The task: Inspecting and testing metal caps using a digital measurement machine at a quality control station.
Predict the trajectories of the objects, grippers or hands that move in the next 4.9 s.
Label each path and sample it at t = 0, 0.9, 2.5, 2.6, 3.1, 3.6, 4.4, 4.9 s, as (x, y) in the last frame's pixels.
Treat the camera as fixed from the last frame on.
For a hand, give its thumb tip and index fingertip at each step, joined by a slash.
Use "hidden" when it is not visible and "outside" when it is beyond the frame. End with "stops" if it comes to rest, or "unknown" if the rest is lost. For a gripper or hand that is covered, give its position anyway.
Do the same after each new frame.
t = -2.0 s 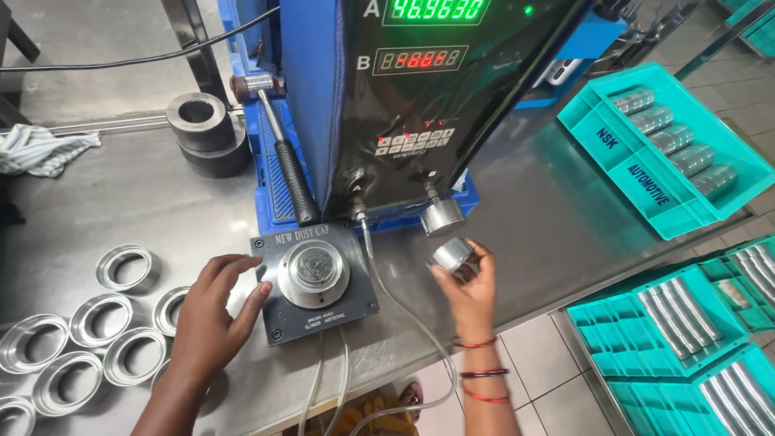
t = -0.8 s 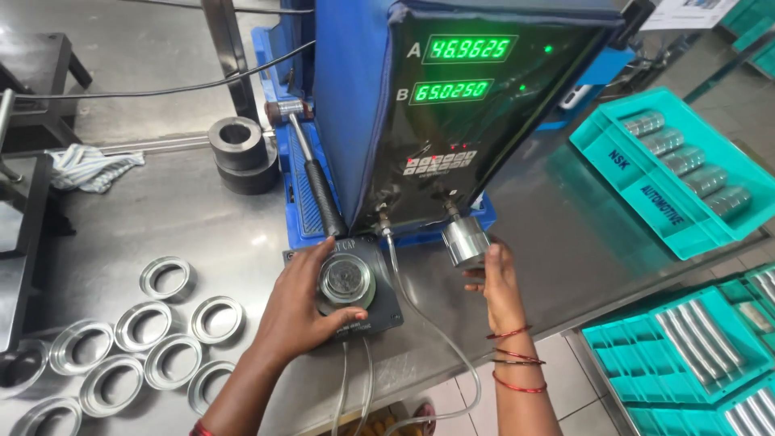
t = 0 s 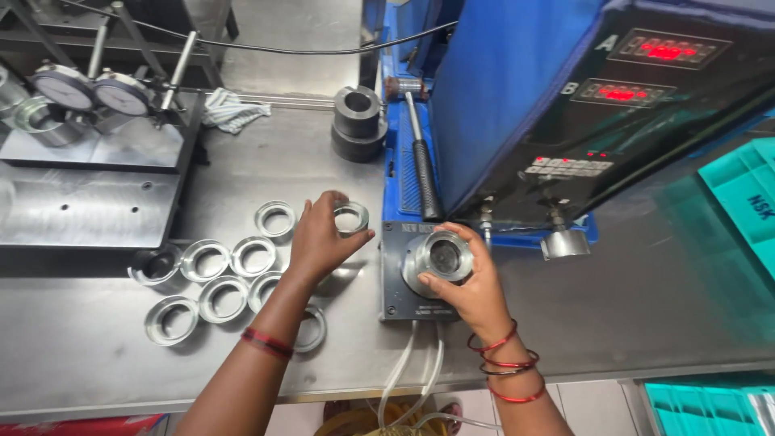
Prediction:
steel dust cap: (444, 256) (436, 257) outside outside hidden hidden hidden hidden
steel dust cap: (349, 219) (303, 303) hidden hidden hidden hidden hidden hidden
steel dust cap: hidden hidden (346, 226) (283, 268) hidden hidden hidden (739, 328)
left hand: (375, 232)/(349, 190) (288, 298)/(271, 270) (383, 250)/(351, 213) (332, 265)/(302, 243) unknown
right hand: (424, 279)/(445, 227) (433, 287)/(457, 240) outside outside outside outside outside outside

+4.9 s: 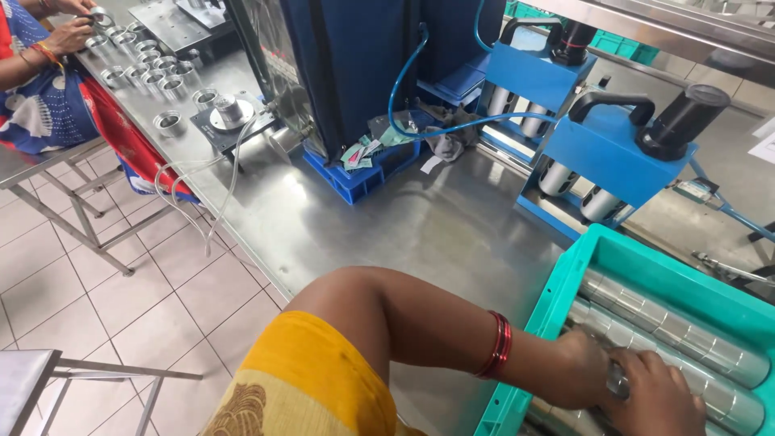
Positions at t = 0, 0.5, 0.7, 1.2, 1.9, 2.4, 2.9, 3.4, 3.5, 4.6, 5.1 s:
steel dust cap: (615, 380) (636, 404) (639, 403) (449, 295) (450, 246) (423, 240) stops
steel dust cap: hidden hidden hidden (588, 362) (588, 362) (588, 362) (594, 357) (615, 330) (606, 321) (387, 261) (383, 256)
steel dust cap: hidden hidden hidden hidden (624, 373) (624, 373) (634, 377) (655, 349) (658, 348) (404, 265) (399, 261)
steel dust cap: hidden hidden hidden hidden hidden hidden hidden (700, 375) (706, 377) (512, 291) (443, 242)
steel dust cap: hidden hidden hidden hidden hidden hidden hidden (733, 390) (737, 391) (541, 292) (464, 248)
left hand: (568, 391)/(573, 383) (580, 404)/(582, 398) (577, 407)/(601, 415) (463, 269)/(462, 277) (459, 255)/(456, 245) (588, 337)/(604, 294) (636, 374)/(617, 335) (642, 351)/(640, 310) (622, 335)/(624, 299) (382, 259)/(393, 241) (375, 252)/(386, 236)
right hand: (598, 401)/(614, 353) (624, 409)/(633, 367) (614, 416)/(630, 368) (603, 393)/(609, 343) (648, 373)/(656, 353) (684, 376)/(684, 356) (704, 377)/(704, 362) (711, 360)/(708, 344) (713, 360)/(708, 345) (523, 333)/(528, 323) (452, 280)/(458, 272)

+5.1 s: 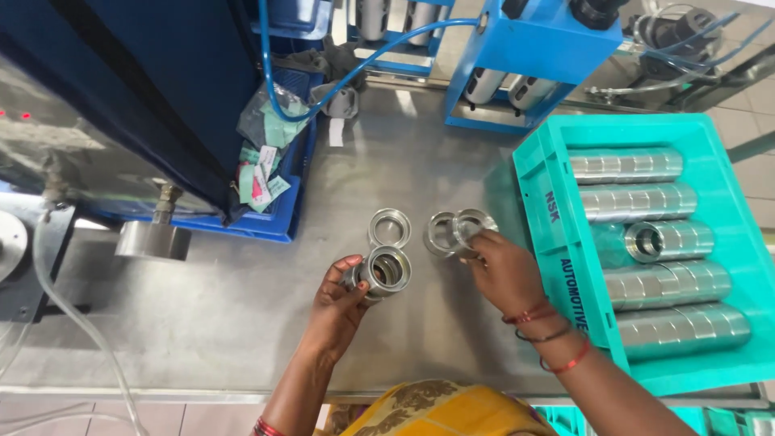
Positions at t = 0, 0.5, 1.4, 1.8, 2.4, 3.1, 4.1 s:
steel dust cap: (366, 276) (372, 274) (343, 272) stops
steel dust cap: (387, 270) (398, 270) (428, 300) stops
steel dust cap: (444, 234) (451, 230) (452, 230) (454, 241) (467, 244) stops
steel dust cap: (473, 229) (490, 254) (490, 250) (487, 273) (471, 289) stops
steel dust cap: (644, 241) (644, 241) (644, 241) (644, 241) (644, 241) (655, 221) (647, 250)
left hand: (365, 284)/(359, 256) (373, 281)/(370, 255) (430, 259)/(447, 240) (446, 219)/(441, 230) (561, 246)/(562, 217) (672, 212)/(648, 187) (400, 311)/(404, 275)
right hand: (467, 262)/(467, 249) (434, 301)/(436, 262) (483, 276)/(485, 250) (506, 283)/(500, 262) (706, 247)/(710, 228) (704, 249)/(726, 218) (653, 250)/(690, 220)

